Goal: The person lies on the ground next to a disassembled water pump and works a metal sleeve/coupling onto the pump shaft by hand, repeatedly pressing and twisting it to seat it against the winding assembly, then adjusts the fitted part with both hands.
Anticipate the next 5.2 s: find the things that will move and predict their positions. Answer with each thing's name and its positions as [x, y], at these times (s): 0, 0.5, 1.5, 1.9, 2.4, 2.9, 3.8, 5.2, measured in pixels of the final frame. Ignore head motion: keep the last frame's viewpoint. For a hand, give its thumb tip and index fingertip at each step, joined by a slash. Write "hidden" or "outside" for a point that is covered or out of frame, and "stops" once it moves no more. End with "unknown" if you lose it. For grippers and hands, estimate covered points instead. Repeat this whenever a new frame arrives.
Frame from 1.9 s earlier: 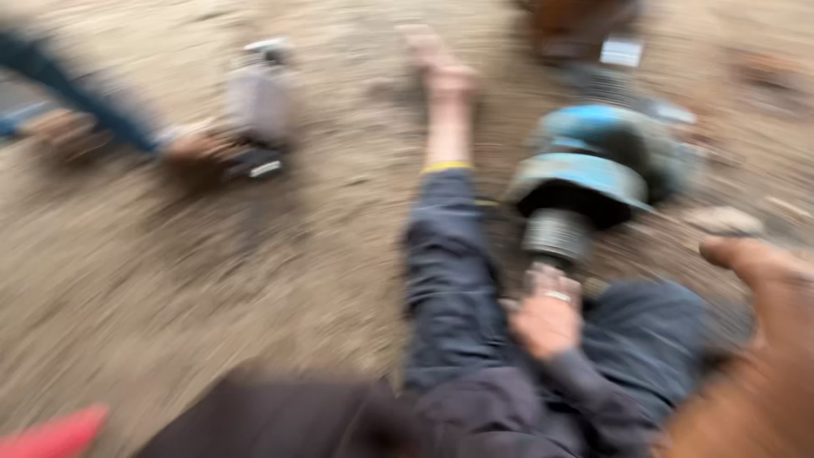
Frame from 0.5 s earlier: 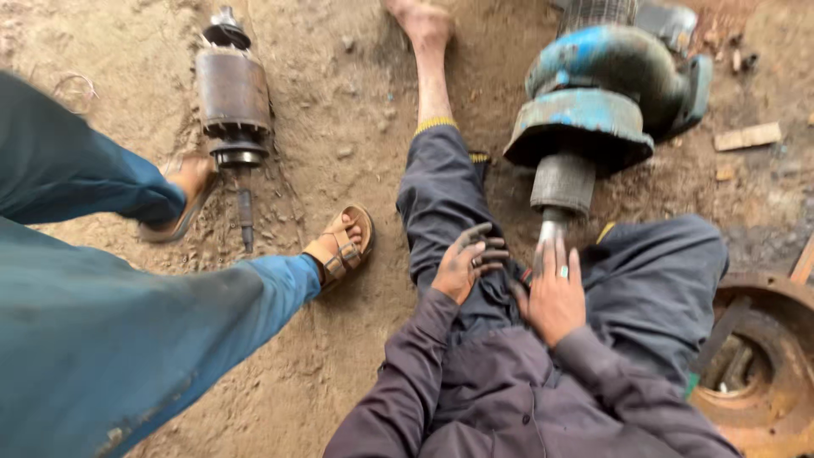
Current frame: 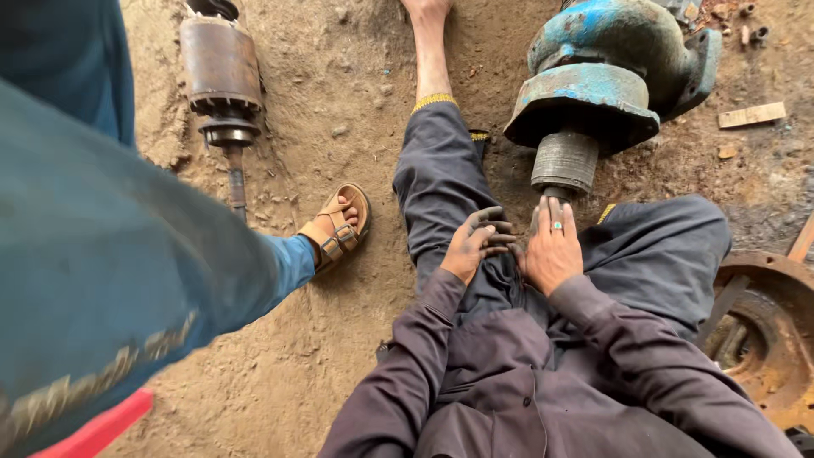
shiny metal shaft sleeve: [553, 210] [552, 218] [548, 218] [545, 221] [543, 220] [543, 222] [538, 218] [527, 215]
left hand: [488, 227]/[497, 211] [486, 227]/[495, 211] [481, 230]/[490, 214] [479, 229]/[488, 213] [478, 230]/[486, 213] [477, 230]/[486, 214] [470, 229]/[478, 212] [456, 222]/[463, 209]
right hand: [520, 255]/[543, 214] [521, 260]/[541, 231] [506, 258]/[541, 217] [504, 259]/[537, 217] [503, 256]/[540, 214] [503, 257]/[539, 217] [497, 254]/[532, 212] [486, 251]/[526, 215]

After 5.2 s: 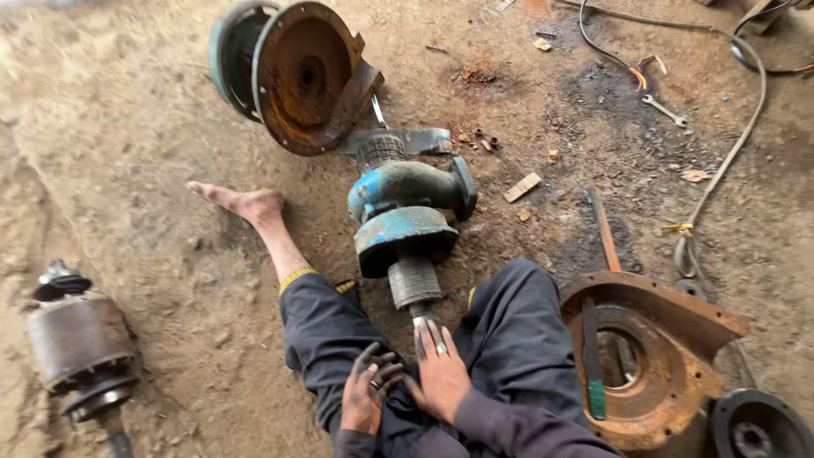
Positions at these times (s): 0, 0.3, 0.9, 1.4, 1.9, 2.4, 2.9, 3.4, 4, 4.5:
shiny metal shaft sleeve: [422, 328] [427, 327] [431, 324] [432, 320] [436, 324] stops
left hand: [372, 363]/[375, 346] [376, 364]/[379, 346] [383, 360]/[386, 341] [385, 358]/[387, 338] [389, 360]/[392, 340] stops
right hand: [406, 379]/[421, 329] [410, 376]/[422, 328] [418, 373]/[428, 324] [420, 367]/[429, 319] [424, 376]/[431, 324] [426, 368]/[435, 317] [426, 369]/[431, 319] [427, 376]/[430, 323] [425, 373]/[430, 328] [430, 373]/[444, 347]

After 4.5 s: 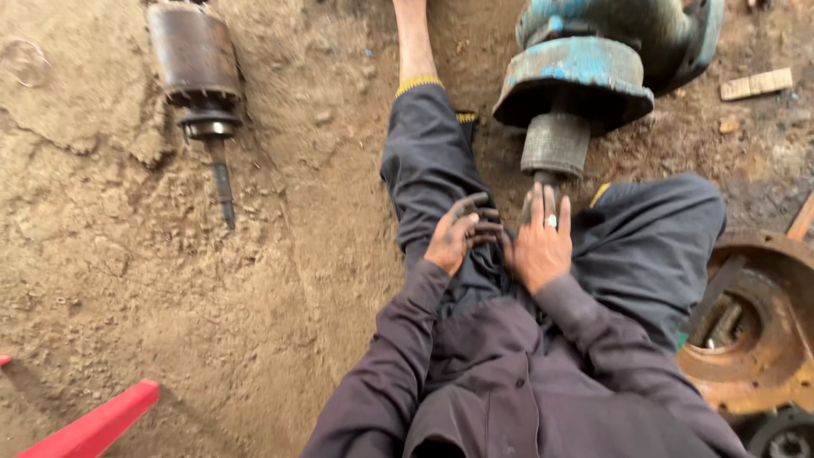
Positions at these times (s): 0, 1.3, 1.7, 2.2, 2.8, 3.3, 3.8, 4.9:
right hand: [505, 242]/[530, 225] [498, 239]/[531, 195] stops

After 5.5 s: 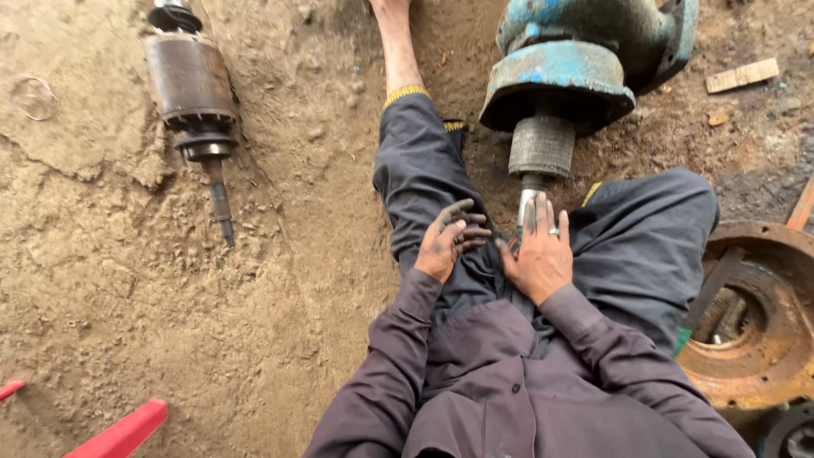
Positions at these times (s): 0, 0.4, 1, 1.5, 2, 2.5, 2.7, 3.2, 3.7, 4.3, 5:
right hand: [498, 239]/[532, 196] [504, 236]/[533, 200] [545, 223]/[536, 204] [542, 220]/[537, 200] [500, 248]/[532, 201] [493, 248]/[527, 200] stops

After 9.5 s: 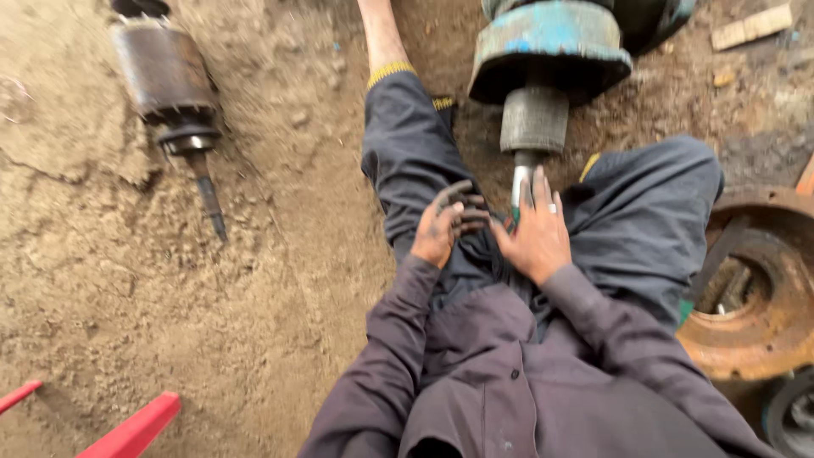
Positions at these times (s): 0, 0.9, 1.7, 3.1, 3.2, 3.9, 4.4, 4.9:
right hand: [493, 227]/[528, 180] [491, 224]/[524, 173] [504, 212]/[532, 170] [509, 228]/[533, 186] [508, 228]/[531, 185] [502, 222]/[523, 176] [508, 217]/[527, 175] [504, 213]/[534, 171]

